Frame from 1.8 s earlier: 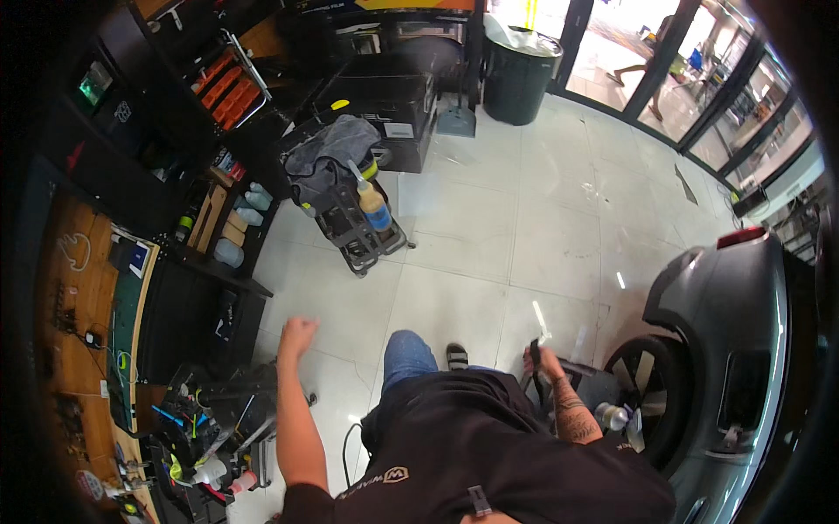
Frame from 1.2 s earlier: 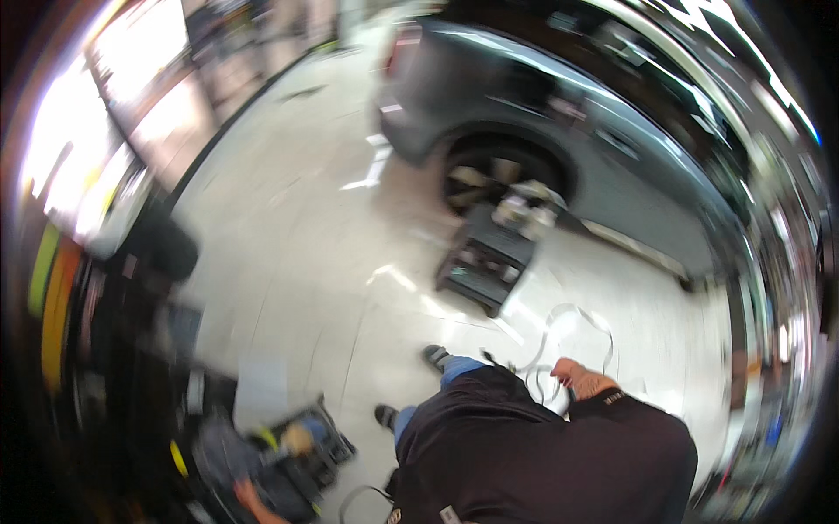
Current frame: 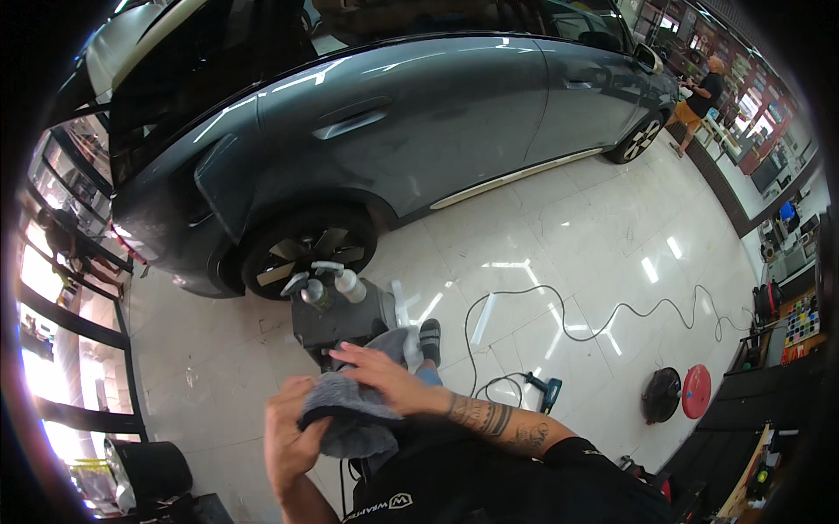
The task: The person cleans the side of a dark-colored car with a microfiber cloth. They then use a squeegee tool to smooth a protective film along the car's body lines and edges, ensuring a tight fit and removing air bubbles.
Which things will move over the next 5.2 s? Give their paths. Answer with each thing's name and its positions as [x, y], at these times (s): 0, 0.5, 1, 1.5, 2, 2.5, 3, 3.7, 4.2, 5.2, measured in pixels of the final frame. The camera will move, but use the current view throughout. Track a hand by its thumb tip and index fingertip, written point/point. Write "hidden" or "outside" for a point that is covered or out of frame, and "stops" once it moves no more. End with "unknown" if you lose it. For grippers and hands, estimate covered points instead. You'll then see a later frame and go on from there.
gray microfiber cloth: [347, 413] [456, 89] [378, 48] [290, 74] [333, 59] [477, 35] [529, 57] [430, 51] [522, 67] [500, 41]
black squeegee: hidden hidden [417, 120] [336, 150] [352, 146] [463, 113] hidden hidden [469, 119] [466, 122]
left hand: [336, 424]/[328, 407] [426, 115]/[427, 111] [428, 104]/[425, 113] [340, 138]/[338, 147] [364, 134]/[359, 145] [470, 113]/[465, 110] [529, 101]/[530, 87] [449, 134]/[450, 136] [466, 106]/[466, 119] [470, 125]/[471, 123]
right hand: [361, 406]/[337, 374] [501, 103]/[485, 101] [372, 86]/[361, 70] [273, 115]/[269, 103] [319, 85]/[322, 83] [465, 63]/[467, 60] [537, 62]/[539, 58] [410, 86]/[403, 69] [534, 56]/[535, 46] [484, 74]/[480, 59]

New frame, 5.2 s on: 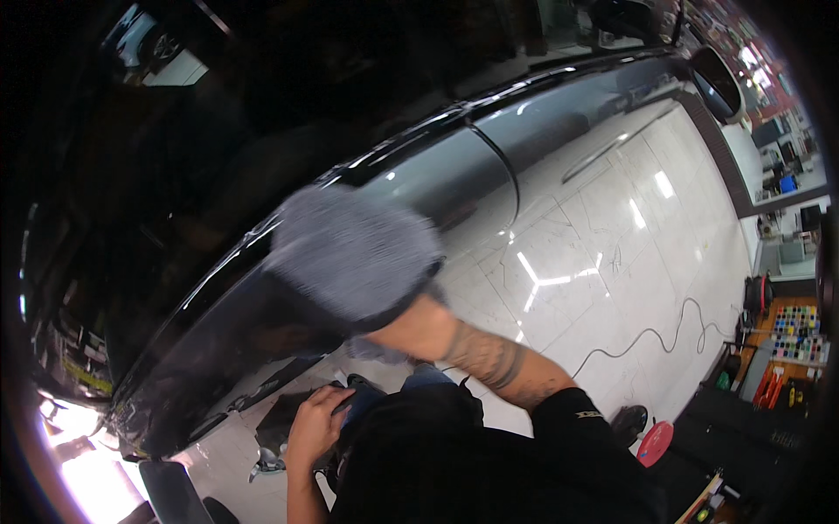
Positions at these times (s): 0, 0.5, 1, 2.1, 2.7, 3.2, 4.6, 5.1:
gray microfiber cloth: [354, 255] [395, 225] [415, 188] [433, 265] [383, 305] [174, 375] [201, 401] [200, 392]
black squeegee: [343, 400] [292, 381] [265, 278] [133, 389] [128, 413] [137, 467] [108, 408] [123, 411]
left hand: [349, 412]/[353, 392] [294, 387]/[284, 356] [253, 293]/[245, 249] [128, 403]/[123, 370] [126, 426]/[112, 399] [137, 465]/[126, 456] [109, 423]/[104, 399] [126, 428]/[114, 406]
right hand: [344, 323]/[323, 284] [358, 268]/[342, 235] [397, 214]/[383, 171] [453, 184]/[461, 144] [382, 223]/[395, 183] [199, 405]/[174, 399] [207, 422]/[180, 399] [204, 413]/[178, 393]

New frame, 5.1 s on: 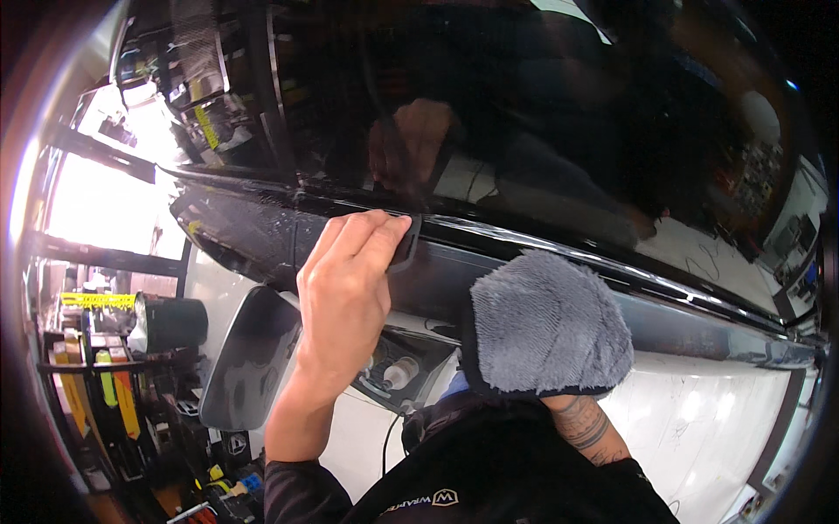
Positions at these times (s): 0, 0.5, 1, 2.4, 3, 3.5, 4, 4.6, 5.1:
gray microfiber cloth: [548, 325] [562, 324] [571, 323] [313, 431] [754, 421] hidden hidden hidden hidden
black squeegee: [406, 244] [335, 236] [482, 317] hidden outside [385, 437] hidden hidden hidden
silver spray bottle with yellow band: [359, 360] [359, 360] [359, 360] [359, 360] [359, 360] [359, 360] [359, 360] [324, 446] [397, 490]
left hand: [364, 262]/[395, 221] [303, 240]/[323, 206] [439, 314]/[465, 283] [476, 414]/[460, 350] outside/[533, 503] [377, 416]/[381, 422] [342, 353]/[348, 359] [332, 456]/[328, 449] [346, 504]/[348, 473]
right hand: [500, 337]/[500, 295] [518, 330]/[519, 290] [526, 325]/[529, 288] [364, 470]/[342, 399] unknown

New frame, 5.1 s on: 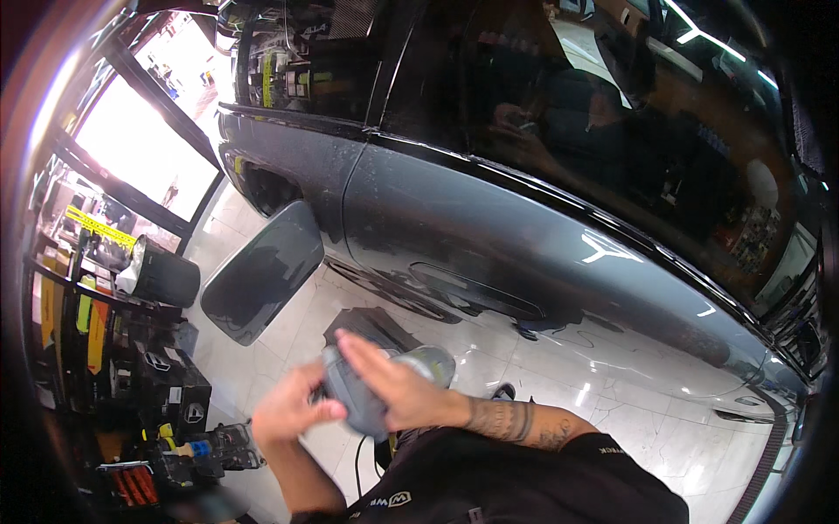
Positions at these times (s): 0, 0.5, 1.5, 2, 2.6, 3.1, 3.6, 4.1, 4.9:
black squeegee: hidden [366, 136] [365, 155] [360, 150] [371, 142] [317, 168] [367, 155] [376, 142] [378, 144]
silver spray bottle with yellow band: [400, 377] [488, 347] [470, 277] [418, 255] [417, 276] [385, 322] [440, 354] [463, 356] [482, 369]
left hand: [336, 398]/[342, 379] [374, 131]/[364, 130] [381, 149]/[382, 144] [388, 160]/[389, 156] [382, 137]/[381, 135] [310, 134]/[307, 122] [357, 159]/[368, 143] [361, 143]/[373, 134] [362, 145]/[370, 136]
right hand: [367, 412]/[344, 340] [466, 368]/[478, 307] [460, 295]/[472, 220] [412, 204]/[409, 177] [429, 235]/[424, 201] [386, 343]/[394, 318] [433, 371]/[444, 355] [455, 374]/[465, 357] [471, 381]/[482, 370]

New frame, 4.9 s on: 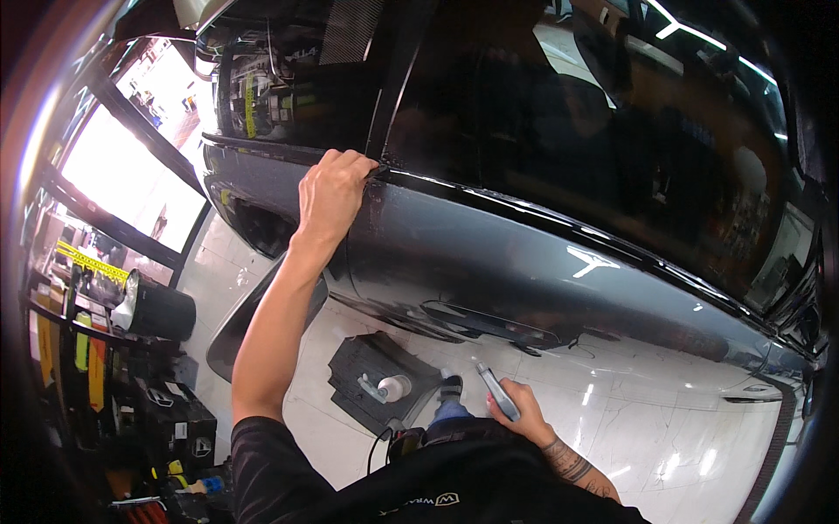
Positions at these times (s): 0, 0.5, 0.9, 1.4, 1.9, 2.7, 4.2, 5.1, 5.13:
black squeegee: [376, 173] [448, 213] [420, 164] [378, 171] [428, 149] [462, 191] [378, 160] [393, 425] [394, 430]
silver spray bottle with yellow band: [499, 396] [504, 393] [499, 390] [492, 391] [496, 400] [522, 406] [532, 410] [583, 425] [581, 424]
left hand: [359, 175]/[367, 165] [417, 198]/[437, 191] [407, 159]/[407, 152] [368, 176]/[374, 162] [429, 162]/[437, 150] [437, 185]/[457, 181] [387, 162]/[390, 138] [416, 436]/[407, 448] [417, 437]/[408, 448]
right hand: [488, 407]/[498, 395] [490, 401]/[499, 396] [483, 396]/[489, 392] [479, 395]/[484, 390] [487, 406]/[500, 393] [514, 417]/[524, 402] [523, 420]/[535, 405] [570, 438]/[584, 419] [569, 437]/[582, 418]

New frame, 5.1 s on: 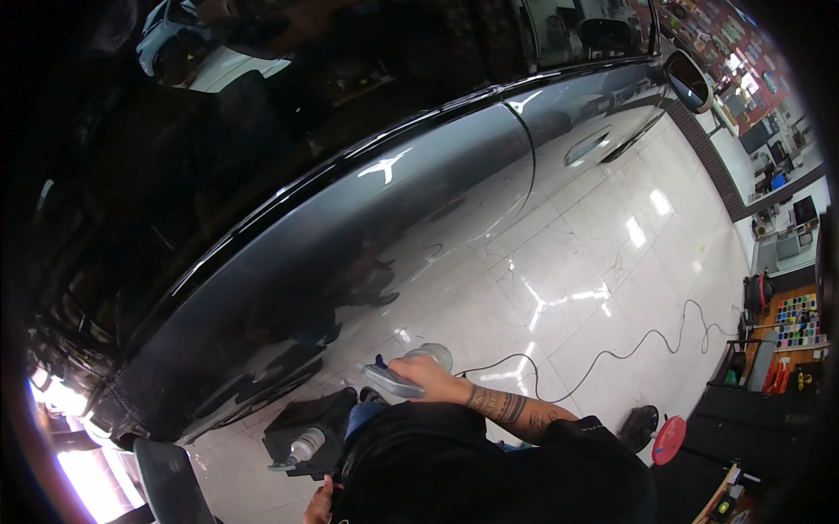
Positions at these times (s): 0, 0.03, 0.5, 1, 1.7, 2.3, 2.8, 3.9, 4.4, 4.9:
black squeegee: [294, 490] [300, 491] [368, 499] hidden hidden hidden hidden hidden hidden hidden
silver spray bottle with yellow band: [413, 369] [409, 371] [330, 430] [316, 480] [299, 464] stops
slim silver utility knife: hidden hidden hidden hidden hidden hidden [232, 282] [104, 365] stops
left hand: [335, 474]/[346, 484] [337, 474]/[347, 483] [361, 495]/[384, 485] outside/[413, 508] outside [117, 412]/[117, 406] [106, 376]/[106, 378] stops
right hand: [400, 398]/[391, 375] [398, 399]/[388, 376] [365, 448]/[345, 436] [325, 484]/[328, 478] outside outside [251, 318]/[220, 249] [111, 363]/[106, 357] stops

